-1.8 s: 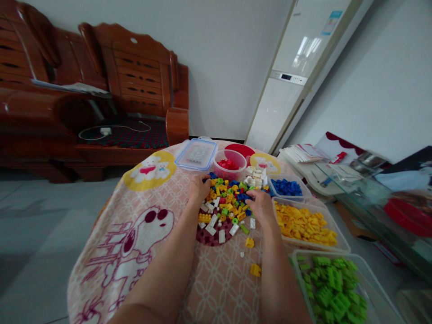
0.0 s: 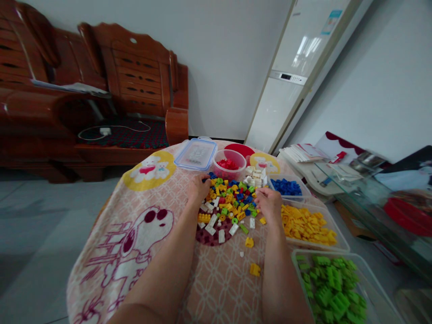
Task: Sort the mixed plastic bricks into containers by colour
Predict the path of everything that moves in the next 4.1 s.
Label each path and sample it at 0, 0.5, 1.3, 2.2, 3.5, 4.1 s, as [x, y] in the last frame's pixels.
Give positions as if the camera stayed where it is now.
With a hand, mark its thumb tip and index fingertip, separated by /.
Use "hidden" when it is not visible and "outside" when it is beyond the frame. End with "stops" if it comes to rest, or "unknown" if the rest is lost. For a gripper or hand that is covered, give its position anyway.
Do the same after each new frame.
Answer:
small blue brick: hidden [250, 205] [273, 192] hidden hidden hidden
small blue brick: hidden hidden hidden [241, 195] [274, 193] hidden
right hand: [257, 191]/[253, 192] [252, 201]/[249, 202] [278, 189]/[280, 184] [240, 197]/[241, 199] [279, 189]/[284, 183] [256, 200]/[252, 196]

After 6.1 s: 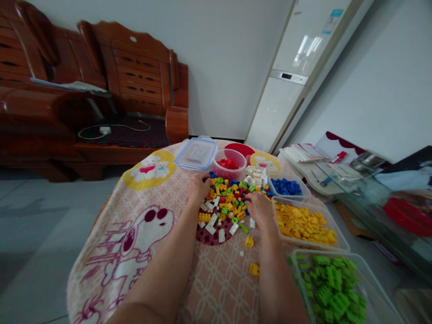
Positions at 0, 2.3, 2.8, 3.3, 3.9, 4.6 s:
right hand: [247, 201]/[244, 200] [240, 205]/[236, 201] [238, 205]/[237, 203] [269, 186]/[274, 185] [272, 186]/[278, 181] [280, 186]/[287, 180]

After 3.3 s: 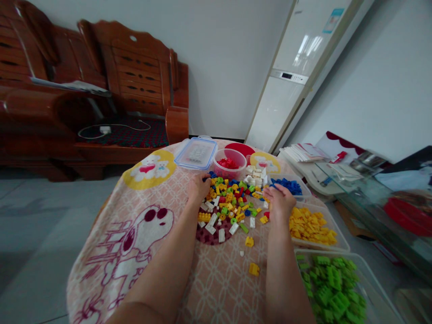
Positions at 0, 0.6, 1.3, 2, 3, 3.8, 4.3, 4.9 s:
small blue brick: hidden hidden hidden [246, 208] [244, 212] [265, 195] [278, 185] hidden
right hand: [270, 186]/[274, 184] [272, 186]/[278, 181] [280, 186]/[287, 180] [249, 216]/[248, 214] [247, 218]/[246, 215] [252, 210]/[248, 208] [273, 189]/[276, 182] [261, 191]/[256, 189]

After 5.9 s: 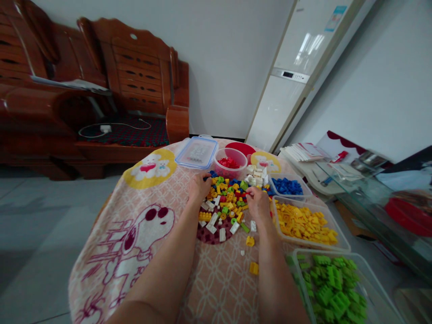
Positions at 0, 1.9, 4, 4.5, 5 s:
small white brick: [253, 226] [253, 226] [250, 207] [265, 181] hidden
right hand: [248, 196]/[245, 192] [258, 205]/[255, 206] [251, 201]/[246, 203] [269, 183]/[268, 177] [257, 272]/[262, 247]

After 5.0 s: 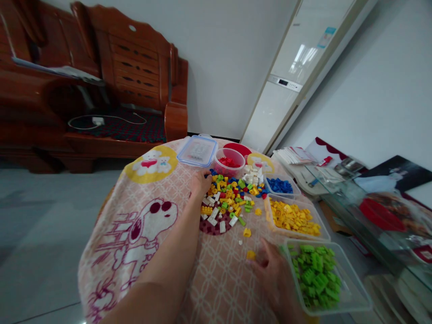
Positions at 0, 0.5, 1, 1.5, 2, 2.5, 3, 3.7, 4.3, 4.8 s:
pile of mixed bricks: [229, 198] [229, 198] [229, 198] [229, 198] [229, 198] [231, 197] [241, 195] [238, 195] [237, 189] [235, 192]
large yellow brick: [250, 256] [243, 234] hidden hidden hidden hidden hidden hidden hidden hidden
left hand: [209, 176]/[210, 173] [209, 176]/[210, 174] [205, 169]/[208, 171] [197, 163]/[199, 159] [186, 204]/[191, 177] [211, 214]/[211, 189] [235, 199]/[238, 185] [227, 232]/[227, 208] [245, 199]/[250, 189] [210, 195]/[205, 178]
right hand: [252, 259]/[257, 238] [239, 236]/[242, 217] [254, 201]/[253, 196] [256, 203]/[253, 195] [255, 203]/[251, 195] [252, 203]/[250, 195] [258, 200]/[252, 195] stops

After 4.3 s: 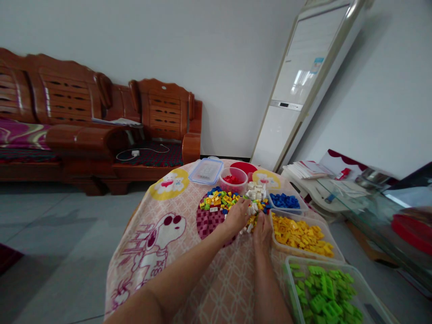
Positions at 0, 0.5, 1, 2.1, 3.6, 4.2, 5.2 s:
pile of mixed bricks: [238, 203] [237, 207] [240, 209] [245, 210] [243, 214] stops
left hand: [247, 214]/[252, 204] [216, 210]/[212, 195] [228, 214]/[229, 201] [246, 199]/[246, 200] [248, 197]/[250, 196] [250, 201]/[255, 197] [250, 208]/[253, 207]

